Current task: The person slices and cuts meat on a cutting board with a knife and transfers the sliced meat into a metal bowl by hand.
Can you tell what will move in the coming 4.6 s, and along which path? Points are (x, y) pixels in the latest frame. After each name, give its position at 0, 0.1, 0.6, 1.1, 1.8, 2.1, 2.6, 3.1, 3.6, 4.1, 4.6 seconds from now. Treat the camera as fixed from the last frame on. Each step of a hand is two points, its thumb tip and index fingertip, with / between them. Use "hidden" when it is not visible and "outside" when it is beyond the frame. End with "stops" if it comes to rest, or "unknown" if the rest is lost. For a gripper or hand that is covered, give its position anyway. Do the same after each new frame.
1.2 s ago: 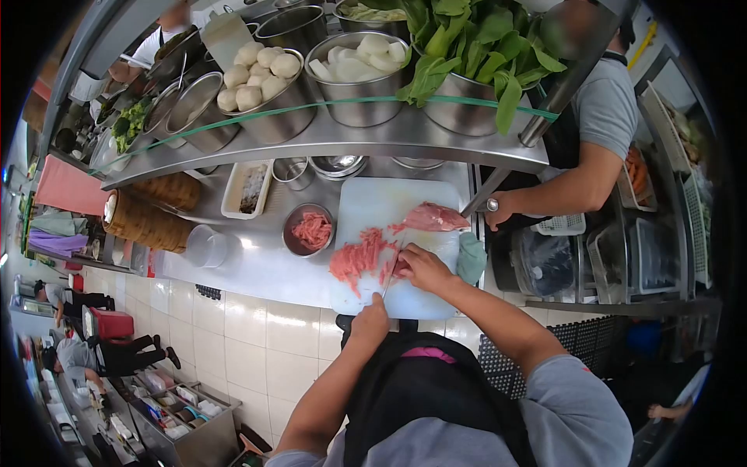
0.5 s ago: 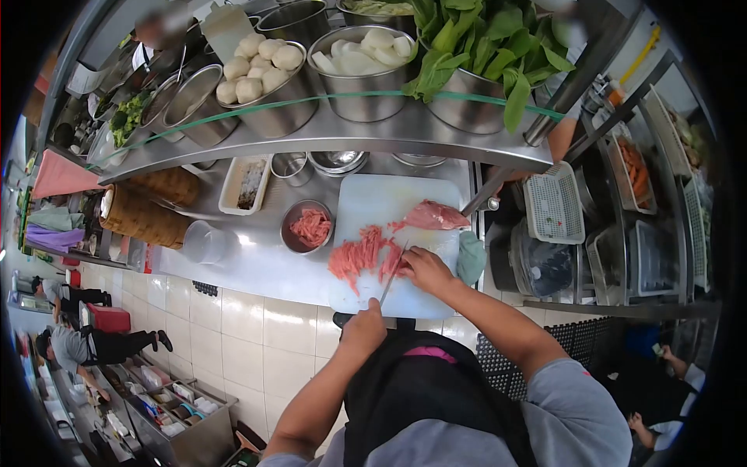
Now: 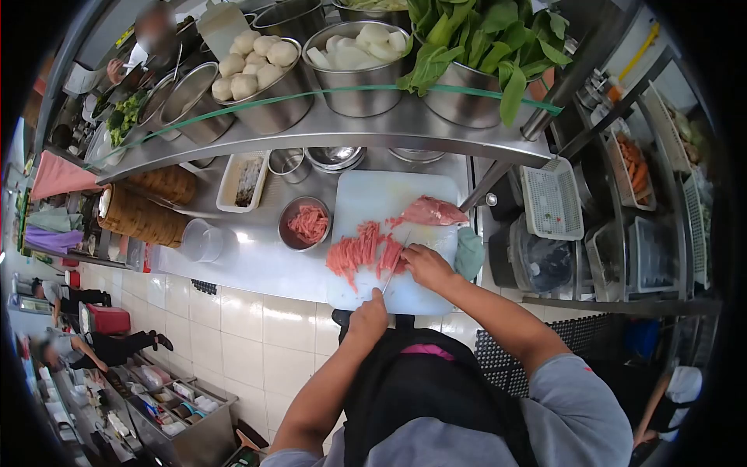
kitchen knife with yellow handle: (389, 278) (388, 273) (388, 282) (388, 280) (366, 300) (314, 300) (327, 304) (349, 283) (327, 281) (314, 287) (281, 285)
bunch of sliced raw meat strips: (362, 253) (362, 253) (362, 253) (362, 253) (362, 253) (362, 253) (361, 254) (369, 246) (367, 243) (371, 243) (402, 233)
left hand: (377, 302)/(374, 297) (373, 299)/(369, 293) (373, 311)/(370, 305) (375, 301)/(372, 295) (358, 328)/(346, 313) (316, 345)/(306, 326) (338, 335)/(326, 318) (358, 318)/(343, 300) (335, 319)/(323, 299) (317, 325)/(309, 304) (283, 324)/(277, 303)
right hand: (409, 263)/(407, 257) (407, 262)/(405, 256) (407, 262)/(407, 259) (408, 262)/(408, 262) (388, 276)/(378, 267) (387, 266)/(385, 243) (377, 271)/(385, 238) (366, 265)/(378, 230) (352, 257)/(359, 224) (359, 245)/(359, 232) (388, 238)/(388, 226)

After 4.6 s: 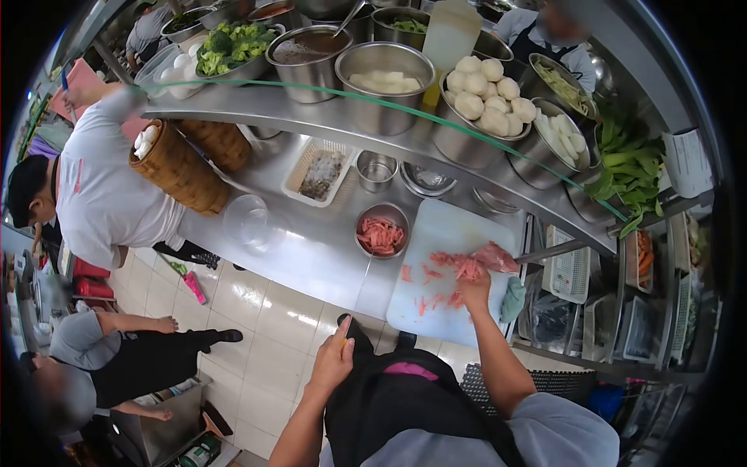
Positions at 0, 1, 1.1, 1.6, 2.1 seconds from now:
kitchen knife with yellow handle: (357, 298) (320, 290) (322, 287) (339, 285) (425, 283)
bunch of sliced raw meat strips: (470, 271) (372, 227) (372, 228) (383, 229) (383, 229)
left hand: (351, 338)/(348, 315) (316, 329)/(313, 307) (316, 329)/(313, 308) (331, 325)/(328, 304) (401, 312)/(409, 291)
right hand: (458, 272)/(461, 262) (370, 233)/(376, 212) (370, 235)/(377, 211) (408, 233)/(411, 223) (449, 187)/(457, 186)

